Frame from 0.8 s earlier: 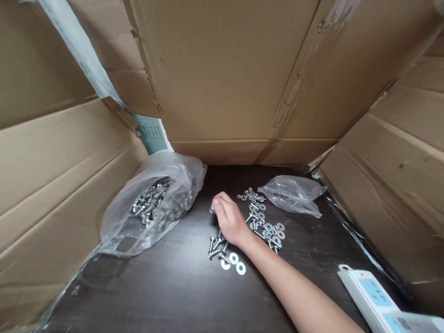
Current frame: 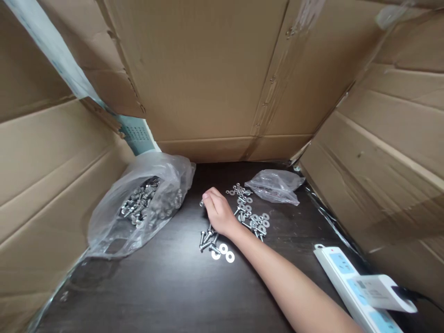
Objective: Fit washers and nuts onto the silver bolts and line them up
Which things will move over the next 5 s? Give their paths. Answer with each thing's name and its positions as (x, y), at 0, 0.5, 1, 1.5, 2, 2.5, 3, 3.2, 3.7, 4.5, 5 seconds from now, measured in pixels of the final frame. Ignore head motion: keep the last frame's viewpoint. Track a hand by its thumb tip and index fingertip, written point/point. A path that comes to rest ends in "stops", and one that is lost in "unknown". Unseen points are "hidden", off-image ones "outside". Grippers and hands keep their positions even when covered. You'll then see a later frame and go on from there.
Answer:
right hand: (205, 193)/(205, 206) (211, 190)/(207, 202) (208, 196)/(208, 207) (204, 202)/(203, 208) (204, 208)/(198, 204) (205, 205)/(199, 202) (204, 204)/(201, 202) (205, 205)/(201, 203) (207, 204)/(199, 203) (204, 203)/(200, 202) (204, 198)/(204, 208)

